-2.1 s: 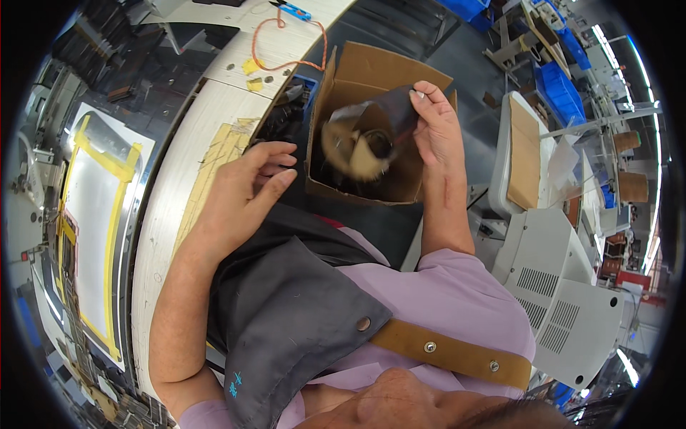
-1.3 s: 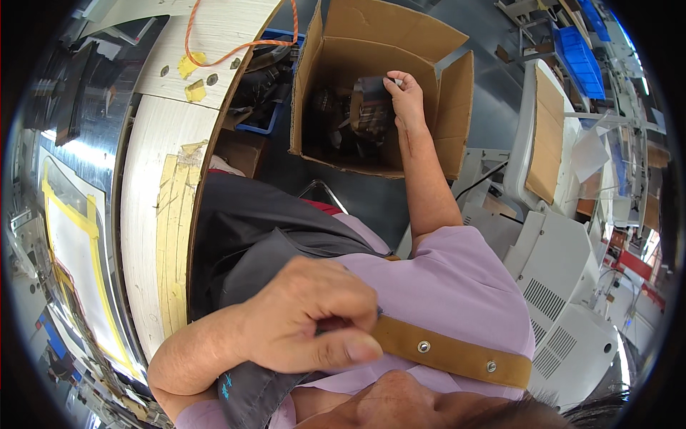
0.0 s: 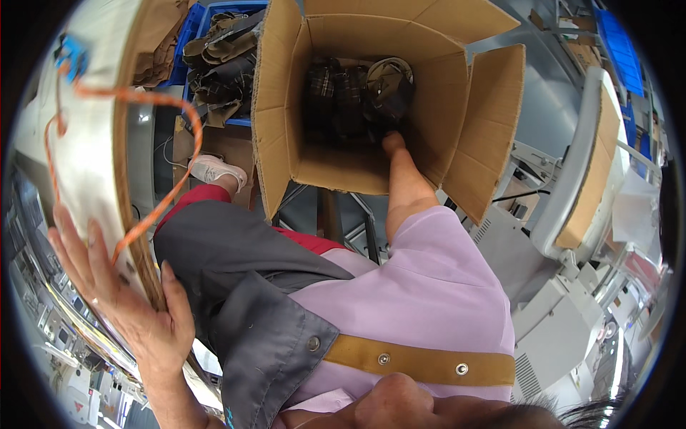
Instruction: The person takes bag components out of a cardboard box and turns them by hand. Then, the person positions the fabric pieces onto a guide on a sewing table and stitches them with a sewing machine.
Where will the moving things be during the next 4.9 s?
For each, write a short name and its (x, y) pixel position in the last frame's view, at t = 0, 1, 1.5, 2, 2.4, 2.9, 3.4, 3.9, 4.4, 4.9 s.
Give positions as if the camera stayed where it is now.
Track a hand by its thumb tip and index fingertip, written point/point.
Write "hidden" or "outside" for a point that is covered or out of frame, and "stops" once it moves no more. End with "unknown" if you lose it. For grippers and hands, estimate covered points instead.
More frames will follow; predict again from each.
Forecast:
plaid fabric loop with tan and white lining: (352, 102) (346, 100) (347, 103) (348, 101) (371, 111) (433, 290) (397, 340) (388, 347) (405, 172) (393, 97)
right hand: (381, 138)/(383, 134) (333, 120)/(338, 116) (340, 128)/(342, 120) (360, 116)/(362, 110) (388, 100)/(394, 103) (542, 363)/(517, 331) (566, 373)/(516, 369) (551, 349)/(451, 378) (415, 171)/(431, 172) (437, 79)/(450, 87)

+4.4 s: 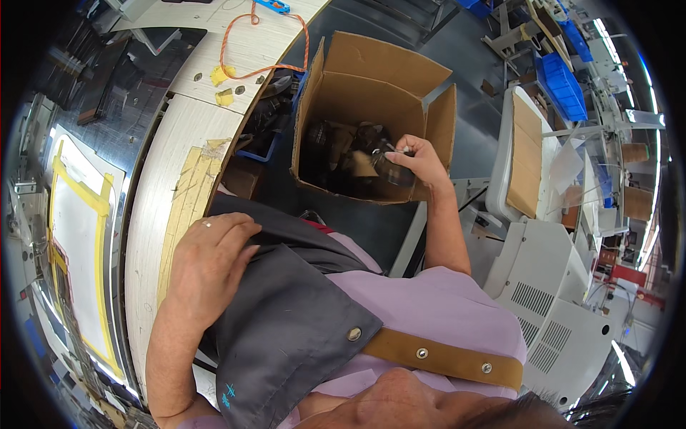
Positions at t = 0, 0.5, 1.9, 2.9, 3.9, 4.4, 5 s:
plaid fabric loop with tan and white lining: (386, 166) (376, 131) (372, 142) hidden hidden hidden hidden
left hand: (251, 251)/(257, 229) outside/(278, 403) (234, 365)/(284, 349) (151, 330)/(135, 305) (88, 289)/(67, 286) stops
right hand: (393, 151)/(403, 155) (404, 111)/(412, 116) (377, 185)/(381, 183) (357, 62)/(349, 55) (106, 110)/(101, 85) (105, 97)/(104, 77) (110, 71)/(115, 61)

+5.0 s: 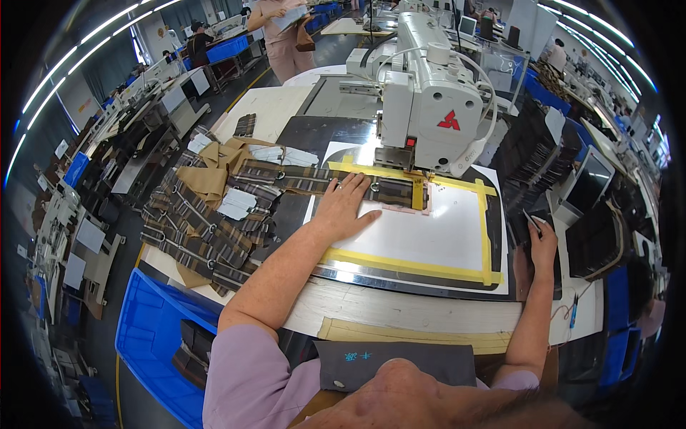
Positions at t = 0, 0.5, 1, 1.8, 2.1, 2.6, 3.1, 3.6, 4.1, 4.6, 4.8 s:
plaid zipper strip with tan lining: (316, 180) (316, 180) (316, 180) (322, 191) (322, 192) (322, 193) (321, 192) (318, 188) (318, 184) (323, 179) (322, 173)
small dark fabric panel with white backing: (533, 222) (556, 210) (466, 235) (440, 209) (436, 200) (434, 201) (431, 196) (429, 198) (430, 196) (426, 189) (425, 184)
left hand: (378, 214)/(364, 179) (375, 202)/(366, 176) (428, 239)/(431, 237) (408, 217)/(407, 198) (405, 217)/(404, 200) (409, 228)/(421, 202) (410, 236)/(421, 207) (403, 232)/(407, 201) (409, 229)/(410, 198) (410, 216)/(412, 187) (410, 207)/(412, 181)
right hand: (532, 223)/(533, 219) (552, 215)/(553, 209) (465, 252)/(466, 232) (450, 231)/(435, 215) (445, 214)/(432, 206) (440, 215)/(428, 208) (435, 212)/(423, 209) (434, 211)/(423, 208) (439, 208)/(426, 204) (434, 199)/(425, 192) (431, 192)/(424, 184)

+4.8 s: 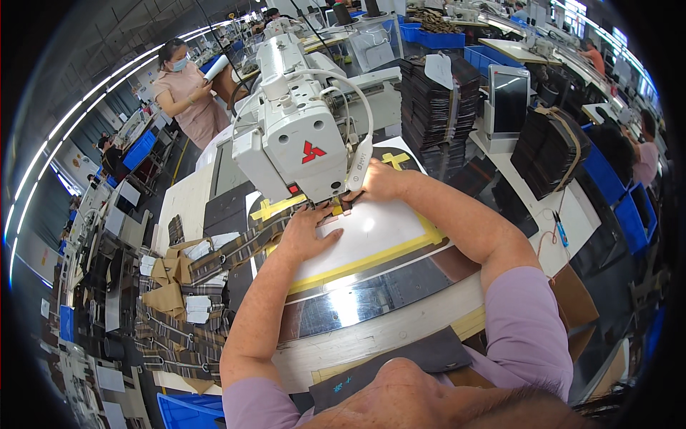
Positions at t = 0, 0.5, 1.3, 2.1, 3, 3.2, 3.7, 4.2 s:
plaid zipper strip with tan lining: (257, 238) (251, 239) (264, 241) (262, 285) (286, 280) (281, 287) (273, 256) (276, 252)
small dark fabric panel with white backing: (347, 201) (347, 195) (357, 210) (228, 217) (174, 261) (179, 277) (175, 275) (180, 269)
left hand: (339, 234)/(331, 208) (332, 221)/(320, 204) (301, 251)/(283, 238) (177, 250)/(182, 238) (271, 265)/(248, 244) (333, 274)/(320, 265) (311, 237)/(300, 242) (312, 229)/(300, 239)
right hand: (356, 204)/(346, 201) (354, 198)/(345, 193) (364, 223)/(349, 218) (346, 337)/(315, 294) (338, 267)/(337, 256) (338, 268)/(336, 251) (360, 240)/(357, 236) (360, 240)/(353, 230)

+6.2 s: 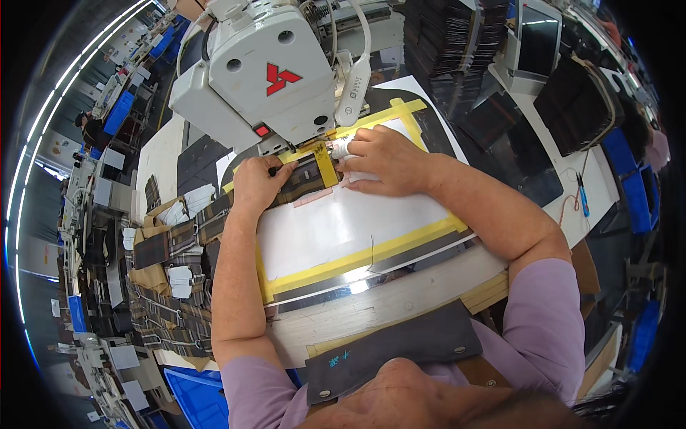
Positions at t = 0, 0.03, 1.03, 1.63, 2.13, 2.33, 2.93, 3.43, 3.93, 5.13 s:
plaid zipper strip with tan lining: (252, 198) (251, 198) (227, 201) (247, 209) (291, 204) (300, 197) (292, 190) (294, 188) (296, 187) (295, 162)
small dark fabric panel with white backing: (151, 251) (150, 252) hidden (373, 194) (396, 118) (380, 149) (359, 158) (359, 155) (355, 158) (357, 141)
left hand: (291, 166)/(278, 171) (291, 166)/(278, 170) (173, 195)/(181, 205) (177, 208)/(212, 191) (299, 228)/(308, 201) (347, 226)/(349, 222) (349, 214)/(320, 183) (350, 212)/(332, 167) (354, 212)/(341, 172) (338, 182)/(331, 157)
right hand: (353, 188)/(351, 173) (353, 189)/(351, 174) (356, 179)/(359, 171) (333, 205)/(313, 181) (385, 136)/(373, 100) (380, 173)/(369, 127) (370, 173)/(350, 169) (368, 169)/(347, 166) (371, 166)/(351, 163) (350, 144)/(340, 133)

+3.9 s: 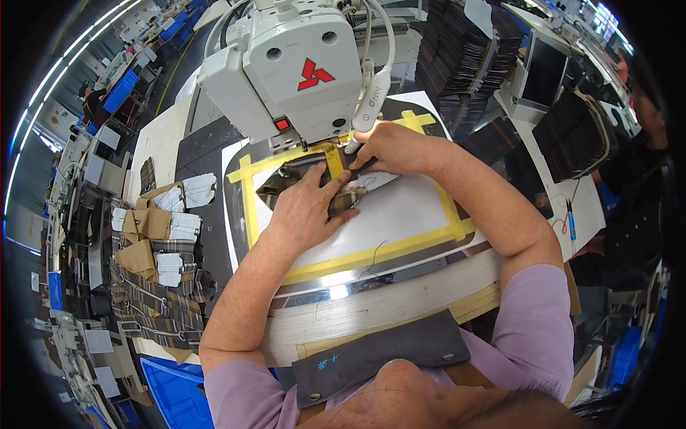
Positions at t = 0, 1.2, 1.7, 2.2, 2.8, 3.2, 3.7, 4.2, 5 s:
plaid zipper strip with tan lining: (300, 184) (301, 160) (300, 150) (315, 178) (322, 236) (536, 314) hidden hidden hidden
small dark fabric panel with white backing: (360, 163) (362, 147) (359, 135) (367, 153) (401, 223) (584, 311) hidden hidden hidden
plaid zipper strip with tan lining: hidden hidden hidden (157, 296) (128, 269) (155, 217) (311, 248) (264, 230) (251, 195)
left hand: (355, 215)/(346, 174) (340, 185)/(337, 159) (328, 203)/(324, 178) (166, 276)/(160, 272) (118, 274)/(114, 272) (142, 222)/(139, 208) (342, 233)/(327, 232) (324, 202)/(309, 208) (310, 164)/(295, 167)
right hand: (375, 172)/(356, 167) (355, 149)/(347, 137) (361, 140)/(353, 127) (369, 161)/(356, 151) (405, 225)/(389, 211) (577, 320)/(585, 295) (543, 302)/(550, 300) (410, 228)/(403, 214) (357, 188)/(353, 175)

